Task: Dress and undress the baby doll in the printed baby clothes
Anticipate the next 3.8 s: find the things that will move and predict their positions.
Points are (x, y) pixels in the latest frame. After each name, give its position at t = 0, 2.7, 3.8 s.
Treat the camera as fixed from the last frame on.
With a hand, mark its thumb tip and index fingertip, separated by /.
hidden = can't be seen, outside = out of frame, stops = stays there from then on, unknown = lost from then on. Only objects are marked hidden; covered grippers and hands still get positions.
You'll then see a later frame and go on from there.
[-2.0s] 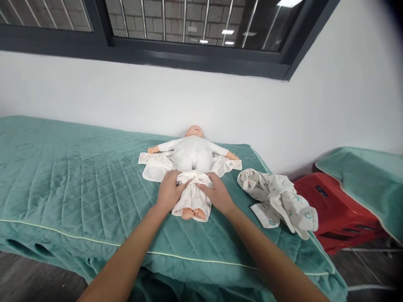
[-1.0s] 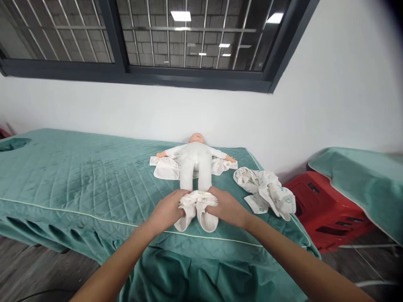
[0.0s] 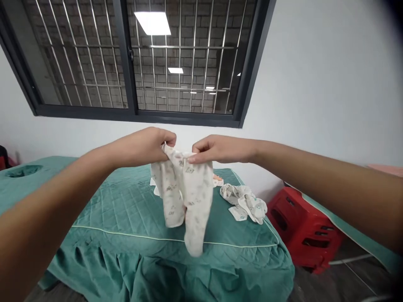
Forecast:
baby pants with green and pink print: (187, 193) (159, 207) (170, 200)
baby shirt with faint print: (155, 185) (155, 185) (194, 192)
left hand: (167, 156)/(166, 155) (122, 170)/(124, 176) (177, 187)/(180, 183)

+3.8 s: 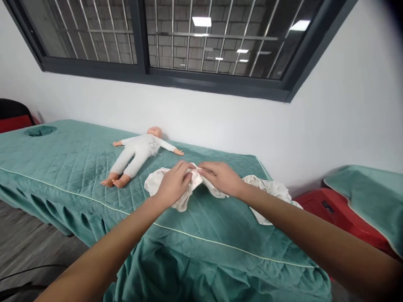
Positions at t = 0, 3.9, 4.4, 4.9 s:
baby pants with teal print: (284, 202) (284, 202) (284, 202) (275, 194)
right hand: (201, 168)/(197, 172) (128, 191)/(119, 180) unknown

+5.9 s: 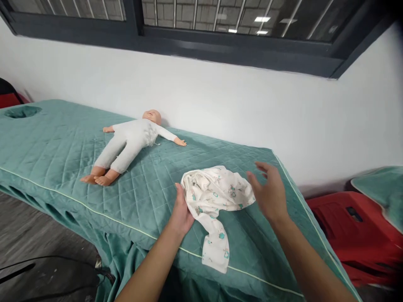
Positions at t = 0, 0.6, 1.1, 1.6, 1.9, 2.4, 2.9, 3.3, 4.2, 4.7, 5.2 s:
baby shirt with teal print: (213, 201) (213, 204) (210, 194) (209, 193) (212, 193) (206, 195) (201, 165) (225, 177) (211, 205) (212, 192) (213, 182)
baby pants with teal print: (211, 183) (207, 187) (253, 206) (300, 225) (293, 216) (306, 224) stops
left hand: (182, 180)/(201, 177) (191, 182)/(203, 179) (184, 182)/(196, 176) (189, 183)/(199, 178) (190, 184)/(200, 178) (205, 174)/(203, 173) (185, 146)/(192, 140) (158, 160)/(163, 152) (205, 178)/(203, 167) (207, 164)/(202, 154) (206, 158)/(202, 150)
right hand: (248, 173)/(254, 164) (208, 192)/(205, 180) unknown

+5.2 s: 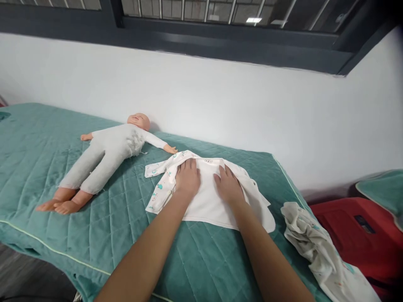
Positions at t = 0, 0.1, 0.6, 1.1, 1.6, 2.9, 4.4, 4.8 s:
left hand: (198, 169)/(194, 159) (198, 169)/(194, 162) (183, 180)/(191, 173) (161, 166)/(158, 156) (154, 179)/(157, 172) (149, 192)/(140, 182) (183, 207)/(187, 202) (183, 206)/(187, 201)
right hand: (216, 174)/(220, 166) (217, 174)/(219, 167) (210, 180)/(207, 170) (183, 160)/(187, 151) (190, 162)/(190, 156) (193, 157)/(192, 152) (257, 176)/(255, 172) (245, 175)/(241, 173)

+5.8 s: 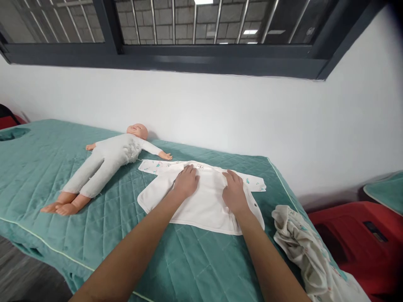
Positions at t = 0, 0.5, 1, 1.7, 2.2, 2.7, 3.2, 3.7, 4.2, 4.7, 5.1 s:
baby doll: (117, 151) (117, 151) (117, 151) (117, 151) (117, 151) (121, 149) (141, 141) (202, 176) (201, 180) (209, 185) (217, 187)
baby shirt with teal print: (203, 197) (202, 198) (201, 197) (201, 198) (205, 197) (205, 197) (205, 197) (205, 197) (180, 205) (186, 197) (188, 198)
left hand: (198, 175)/(197, 169) (194, 172)/(195, 168) (188, 171)/(190, 164) (187, 171)/(189, 166) (146, 170)/(152, 162) unknown
right hand: (229, 187)/(221, 172) (217, 182)/(213, 173) (204, 175)/(207, 167) (210, 175)/(210, 169) (173, 167)/(171, 158) (131, 126)/(148, 125) (146, 117)/(164, 114) (208, 145)/(224, 142) (180, 155)/(180, 147) (174, 162)/(179, 159) (178, 164)/(183, 162)

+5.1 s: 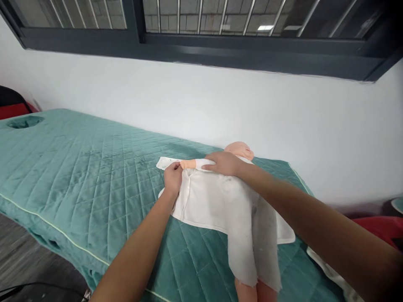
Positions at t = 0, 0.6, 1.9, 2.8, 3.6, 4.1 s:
baby doll: (244, 193) (241, 196) (239, 186) (222, 186) stops
baby shirt with teal print: (205, 200) (202, 202) (197, 199) (243, 213) (203, 182) (243, 215)
left hand: (184, 165)/(186, 165) (195, 168)/(196, 171) (209, 160)/(206, 167) (224, 167)/(224, 170) (214, 216)/(218, 214) (230, 169)/(225, 163)
right hand: (202, 166)/(205, 164) (200, 170)/(205, 168) (269, 179)/(265, 184) (242, 185)/(240, 181) (243, 186)/(240, 182) (246, 188)/(242, 183)

